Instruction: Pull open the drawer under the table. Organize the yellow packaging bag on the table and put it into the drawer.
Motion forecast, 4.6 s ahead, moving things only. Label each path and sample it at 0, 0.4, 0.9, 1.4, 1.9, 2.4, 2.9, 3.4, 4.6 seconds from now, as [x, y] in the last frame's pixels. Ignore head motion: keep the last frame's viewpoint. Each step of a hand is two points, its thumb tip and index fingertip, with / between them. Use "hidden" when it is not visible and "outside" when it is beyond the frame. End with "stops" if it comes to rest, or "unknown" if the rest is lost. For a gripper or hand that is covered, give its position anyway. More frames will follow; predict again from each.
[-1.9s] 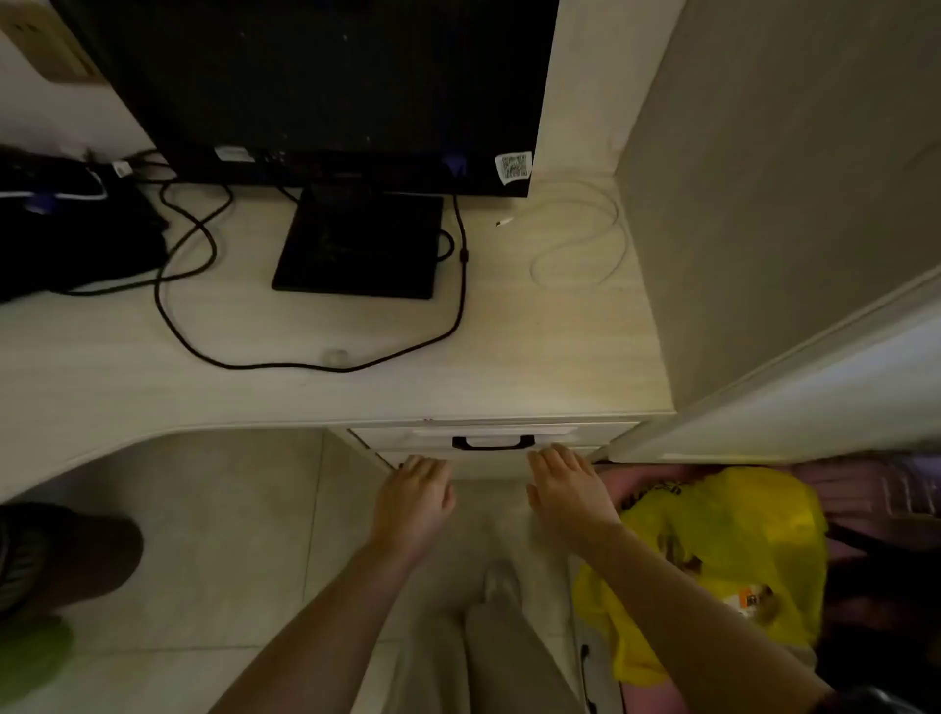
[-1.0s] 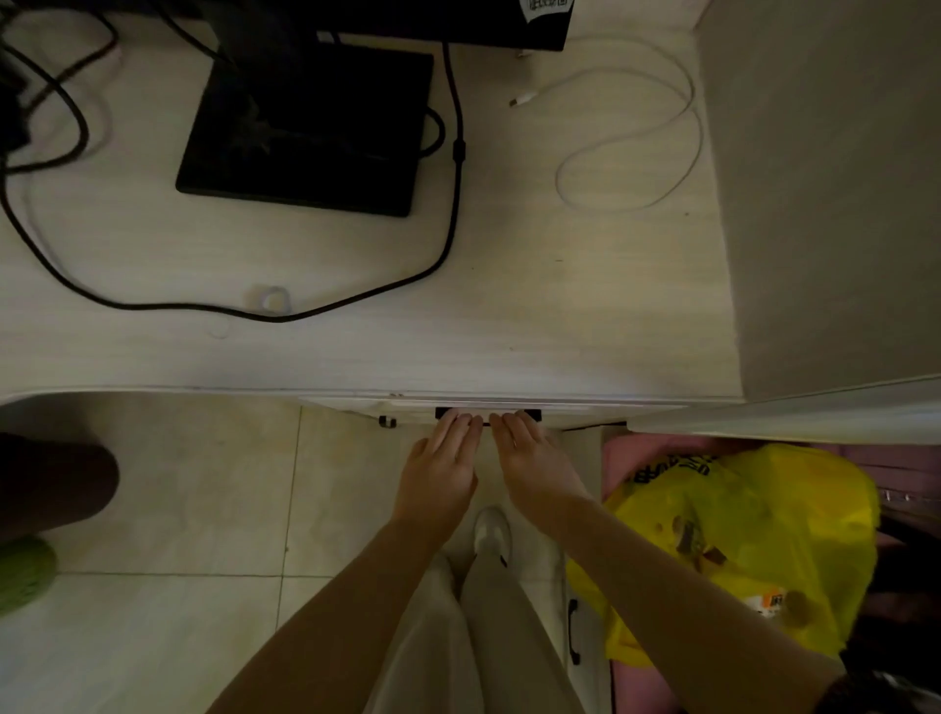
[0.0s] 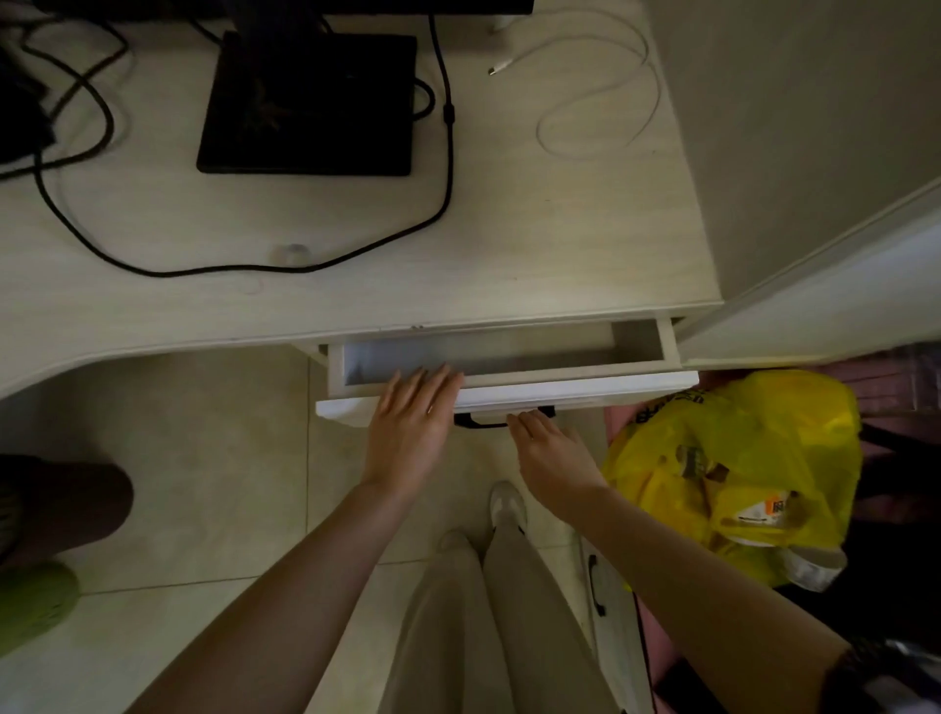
white drawer with black handle: [503, 368] [505, 377] [504, 394] [507, 399] [505, 395] [536, 379] [536, 379] [536, 379] hidden
left hand: [440, 417]/[451, 373] [443, 444]/[457, 410] [451, 498]/[462, 471] [458, 554]/[471, 522] [441, 597]/[441, 560] outside/[215, 692] outside outside outside
right hand: [526, 450]/[511, 406] [538, 497]/[525, 470] [538, 557]/[525, 521] [550, 604]/[536, 569] [570, 651]/[552, 602] [360, 652]/[353, 600] outside outside outside

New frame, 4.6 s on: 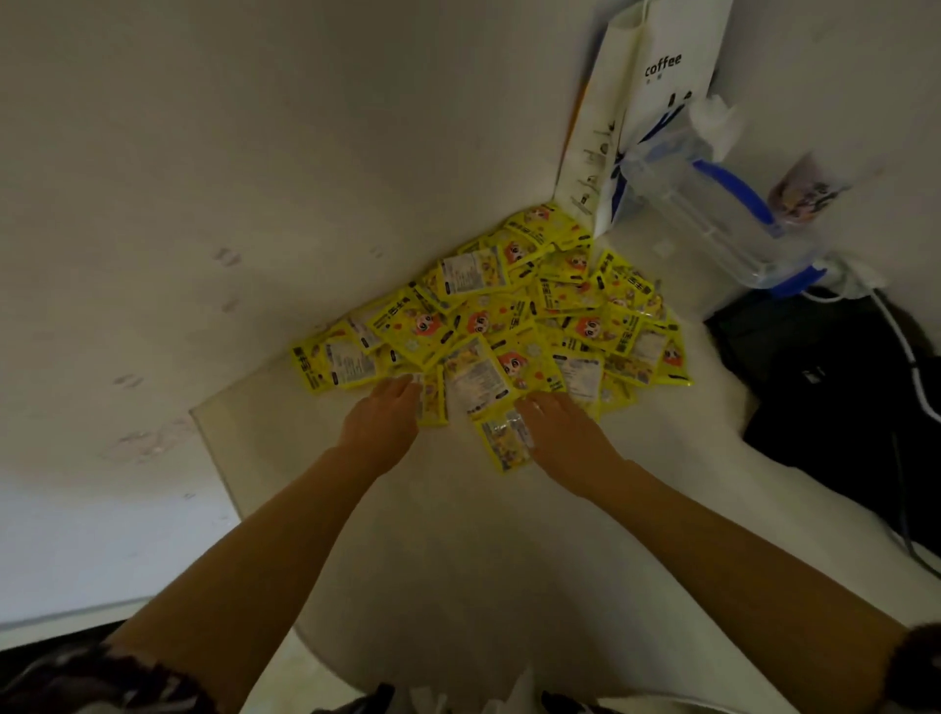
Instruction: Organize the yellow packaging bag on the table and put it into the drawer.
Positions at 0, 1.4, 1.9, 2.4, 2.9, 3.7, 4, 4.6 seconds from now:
bunch of yellow packets, white label up: [416, 397] [368, 393] [352, 376] [352, 390] [339, 399] [338, 373] [342, 385] [381, 449]
bunch of yellow packets, white label up: [507, 433] [485, 385] [473, 377] [460, 381] [459, 385] [520, 372] [520, 373] [540, 403]
left hand: [410, 412]/[417, 380] [367, 399]/[364, 367] [355, 376]/[346, 347] [362, 392]/[343, 357] [346, 406]/[319, 366] [343, 362]/[326, 354] [349, 380]/[329, 375] [382, 441]/[377, 438]
right hand: [543, 448]/[528, 414] [487, 398]/[502, 394] [472, 376]/[483, 368] [453, 376]/[463, 365] [455, 373]/[470, 370] [530, 358]/[547, 343] [530, 363]/[541, 360] [543, 400]/[549, 389]

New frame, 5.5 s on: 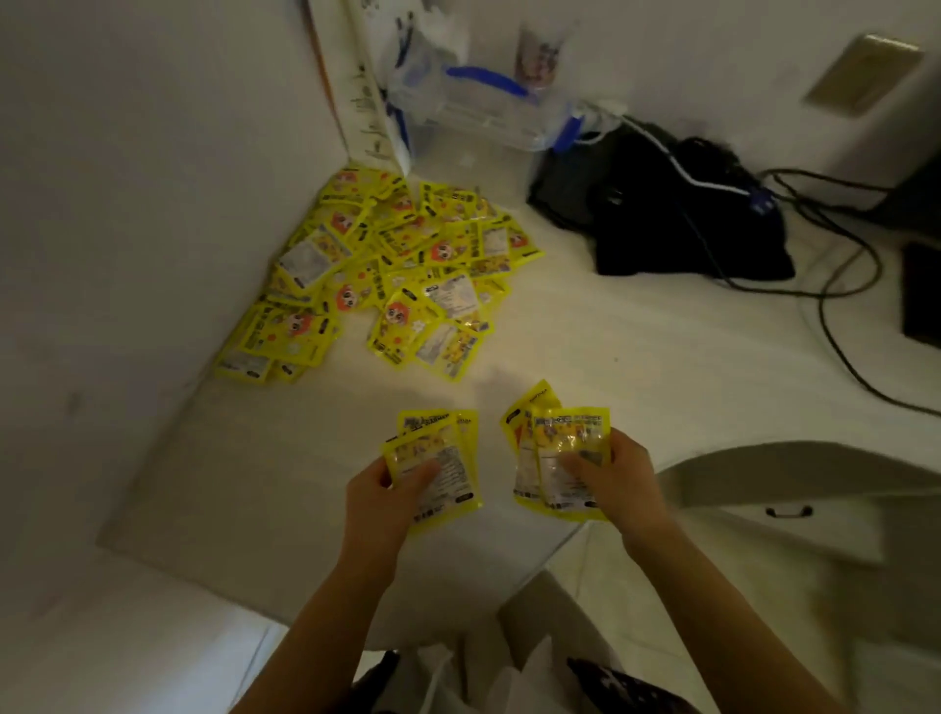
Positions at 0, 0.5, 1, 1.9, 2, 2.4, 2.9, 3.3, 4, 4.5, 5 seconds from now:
bunch of yellow packets, white label up: [435, 467] [590, 523] outside outside outside outside outside outside outside outside outside
bunch of yellow packets, white label up: [559, 456] [741, 601] outside outside outside outside outside outside outside outside outside
left hand: [434, 463]/[432, 455] [599, 528]/[598, 513] outside outside outside outside outside outside outside outside outside
right hand: [566, 453]/[567, 443] [727, 591]/[732, 579] outside outside outside outside outside outside outside outside outside

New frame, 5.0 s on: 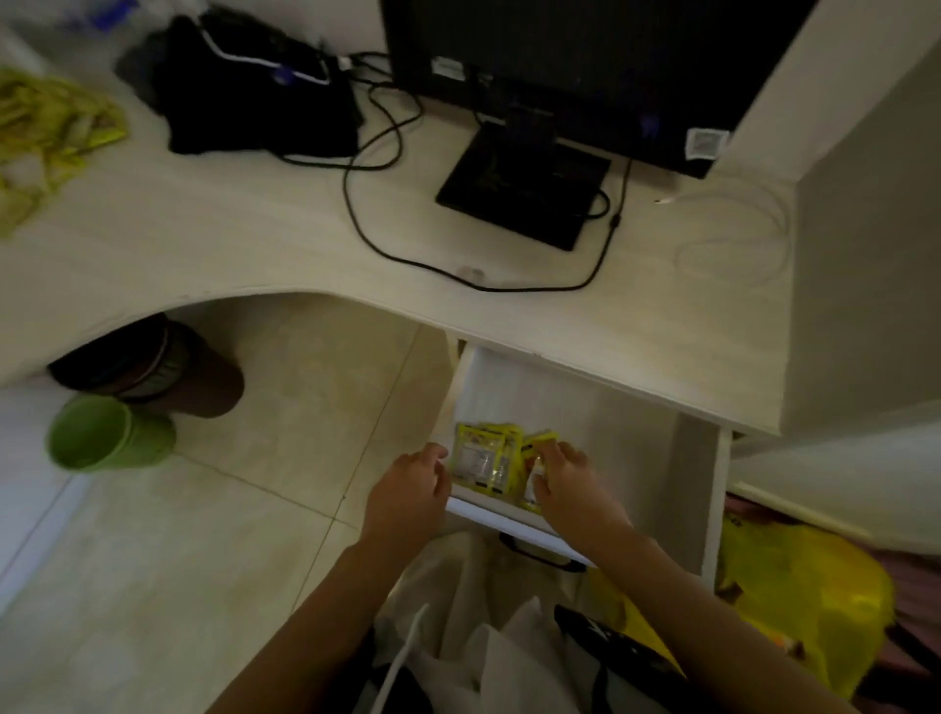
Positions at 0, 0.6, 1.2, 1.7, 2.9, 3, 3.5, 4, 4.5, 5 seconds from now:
left hand: [446, 467]/[446, 449] [195, 510]/[197, 491] outside outside outside outside outside outside outside outside
right hand: [539, 468]/[534, 449] [283, 460]/[286, 438] [49, 391]/[64, 382] outside outside outside outside outside outside outside

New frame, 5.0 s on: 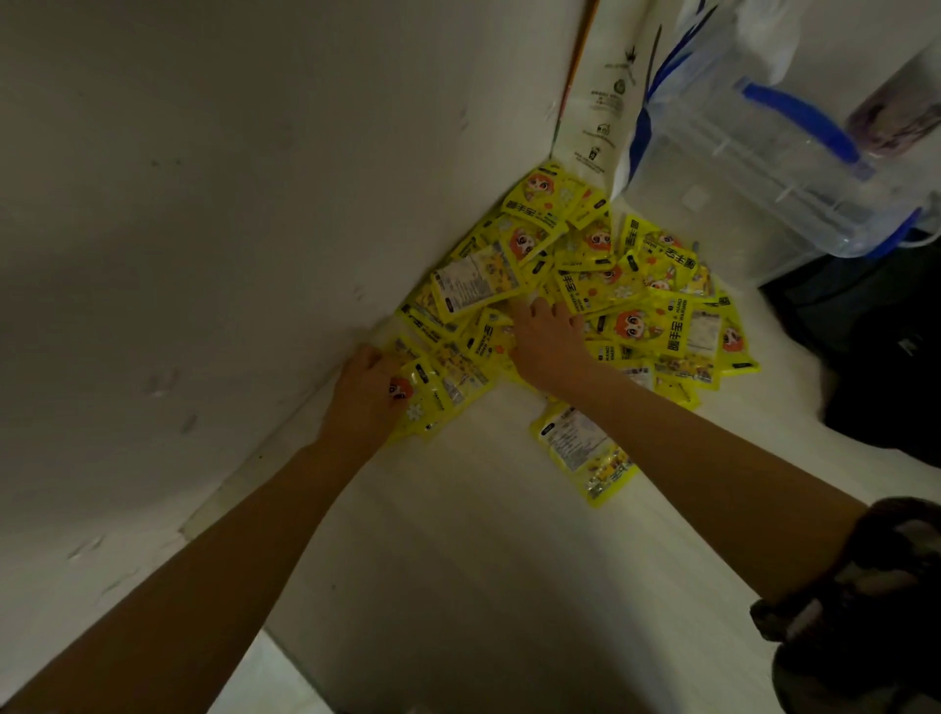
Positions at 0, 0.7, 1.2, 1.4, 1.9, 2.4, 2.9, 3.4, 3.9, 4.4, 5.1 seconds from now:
bunch of yellow packets, cartoon side up: [422, 389] [426, 403] [446, 400] [449, 401] [470, 449] [519, 539] [539, 658] outside outside outside outside
bunch of yellow packets, cartoon side up: [512, 345] [573, 362] [582, 446] [578, 449] [594, 462] [639, 541] outside outside outside outside outside
left hand: [401, 399]/[398, 374] [419, 392]/[410, 357] [444, 394]/[429, 378] [448, 393]/[430, 370] [465, 445]/[447, 423] [512, 525]/[500, 500] [536, 642]/[535, 609] outside outside outside outside
right hand: [517, 346]/[521, 306] [584, 363]/[593, 352] [597, 449]/[610, 428] [590, 454]/[604, 430] [610, 471]/[622, 433] [662, 558]/[667, 540] outside outside outside outside outside

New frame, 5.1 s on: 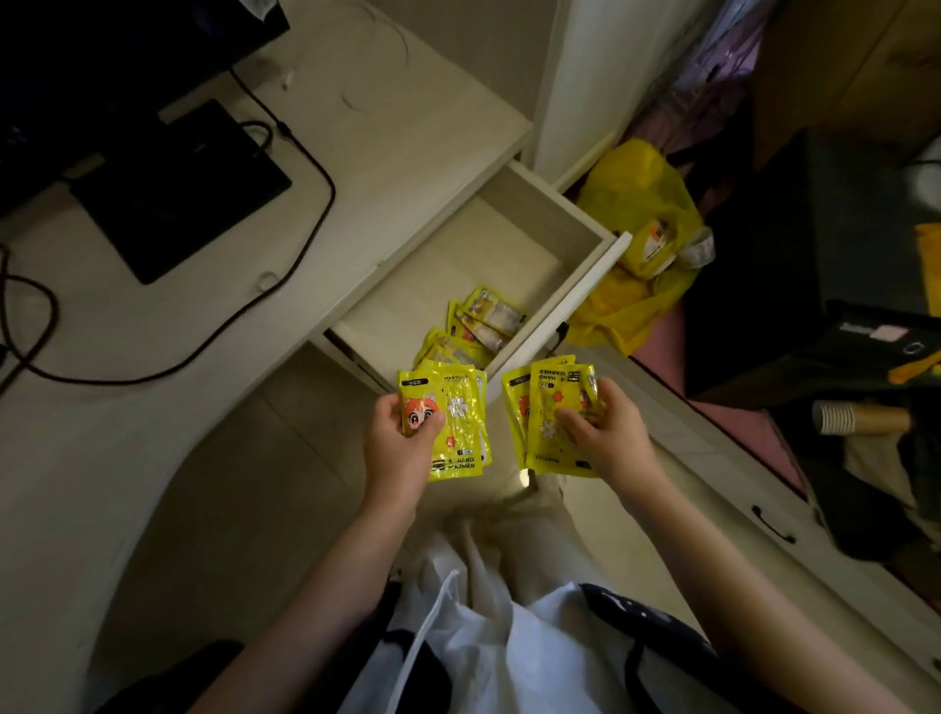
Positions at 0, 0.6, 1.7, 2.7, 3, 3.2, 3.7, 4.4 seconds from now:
bunch of yellow packets, cartoon side up: [444, 421] [508, 306] [508, 299] [510, 299] [510, 299] [510, 299] [510, 299] hidden
bunch of yellow packets, cartoon side up: [554, 417] [582, 286] [536, 293] [536, 274] [525, 266] [525, 266] [525, 266] hidden
left hand: [442, 413]/[421, 400] [500, 299]/[464, 304] [505, 291]/[490, 301] [467, 307]/[452, 305] [453, 365]/[433, 361] [445, 436]/[419, 431] outside outside
right hand: [560, 410]/[570, 388] [598, 243]/[594, 229] [537, 257]/[528, 242] [525, 239]/[510, 232] [484, 280]/[463, 276] [458, 334]/[437, 337] [414, 584]/[386, 579] outside

